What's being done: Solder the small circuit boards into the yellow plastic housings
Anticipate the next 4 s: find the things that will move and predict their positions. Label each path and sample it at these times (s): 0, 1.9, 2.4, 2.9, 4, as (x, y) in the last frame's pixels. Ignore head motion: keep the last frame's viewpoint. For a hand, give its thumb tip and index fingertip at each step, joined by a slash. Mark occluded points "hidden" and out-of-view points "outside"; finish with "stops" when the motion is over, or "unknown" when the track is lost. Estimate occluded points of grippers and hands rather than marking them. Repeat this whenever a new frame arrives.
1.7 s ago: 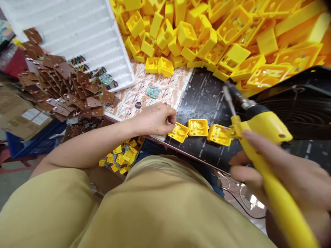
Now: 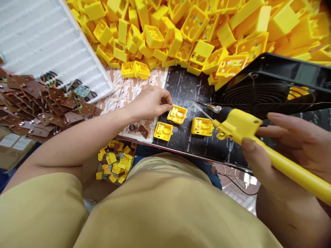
yellow soldering gun: (240, 127) hidden hidden hidden (189, 90)
small green circuit board: (133, 98) (133, 98) (133, 98) (158, 107) (156, 108)
left hand: (168, 107)/(169, 109) (173, 108)/(169, 109) (150, 93)/(149, 94) (155, 113)/(150, 116) (166, 113)/(165, 114)

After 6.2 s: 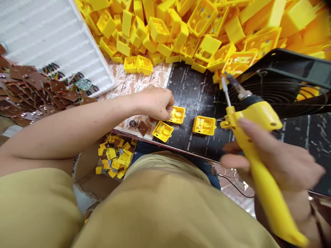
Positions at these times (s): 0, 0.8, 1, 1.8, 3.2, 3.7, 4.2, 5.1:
yellow soldering gun: hidden (219, 112) (216, 113) (197, 108) (213, 107) (211, 106) (207, 106) (198, 107)
yellow plastic housing: (163, 132) (121, 143) hidden hidden hidden hidden hidden hidden
yellow plastic housing: (204, 125) (198, 126) (197, 126) (185, 130) stops
yellow plastic housing: (131, 65) (131, 65) (137, 73) (164, 110) (158, 122) stops
yellow plastic housing: (144, 65) (144, 65) (144, 69) (172, 124) (173, 121) stops
small green circuit board: hidden hidden hidden hidden (62, 62) (135, 92) stops
bunch of wired circuit boards: hidden hidden hidden hidden hidden hidden (32, 38) (85, 80)
left hand: (163, 115)/(163, 116) (138, 145)/(144, 142) (144, 84)/(144, 74) (159, 118)/(167, 101) (75, 68)/(67, 45) (91, 114)/(102, 100) (42, 30)/(49, 18) (87, 79)/(86, 76)

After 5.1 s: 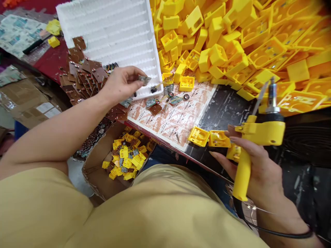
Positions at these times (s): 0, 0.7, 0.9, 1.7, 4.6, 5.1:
yellow soldering gun: (262, 133) (263, 135) (289, 142) (257, 132) (240, 168) (280, 170)
bunch of wired circuit boards: (144, 80) (204, 136) (223, 138) (199, 141) hidden hidden
left hand: (149, 80)/(144, 77) (221, 130)/(214, 119) (208, 127)/(215, 129) (211, 133)/(206, 135) (193, 131)/(190, 133) (193, 131)/(190, 133)
right hand: (212, 151)/(230, 134) (210, 147)/(218, 144) (226, 149)/(238, 149) (207, 150)/(228, 139) (243, 185)/(259, 188) (266, 189)/(280, 181)

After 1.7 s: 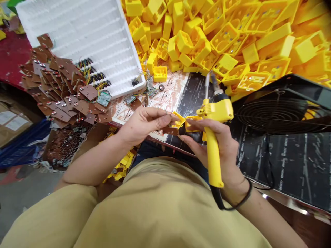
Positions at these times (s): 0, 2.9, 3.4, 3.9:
yellow soldering gun: (217, 112) (210, 147) (240, 143) hidden
yellow plastic housing: (178, 120) (178, 120) (178, 120) (178, 129)
left hand: (178, 119)/(178, 123) (170, 121)/(168, 124) (170, 121)/(168, 123) (180, 127)/(179, 121)
right hand: (181, 137)/(195, 123) (213, 162)/(224, 162) (231, 161)/(240, 152) unknown

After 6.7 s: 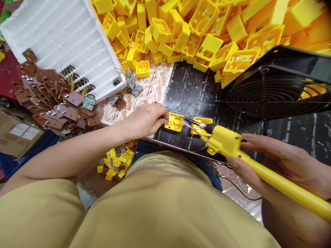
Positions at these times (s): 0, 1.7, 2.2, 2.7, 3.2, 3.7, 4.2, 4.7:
yellow soldering gun: (224, 142) (221, 137) (219, 138) (216, 138) (213, 139) (205, 138) (204, 139) hidden
left hand: (164, 119)/(164, 120) (166, 110)/(172, 104) (164, 114)/(166, 115) (164, 115)/(166, 117) (164, 114)/(165, 116) stops
right hand: (226, 154)/(243, 136) (224, 151)/(235, 129) unknown

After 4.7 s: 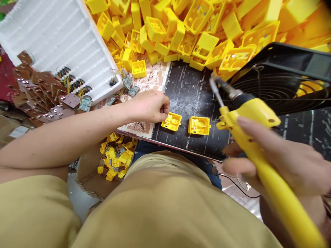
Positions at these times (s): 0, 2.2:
yellow plastic housing: (199, 126) (177, 122)
left hand: (161, 114)/(162, 115) (164, 123)/(165, 125)

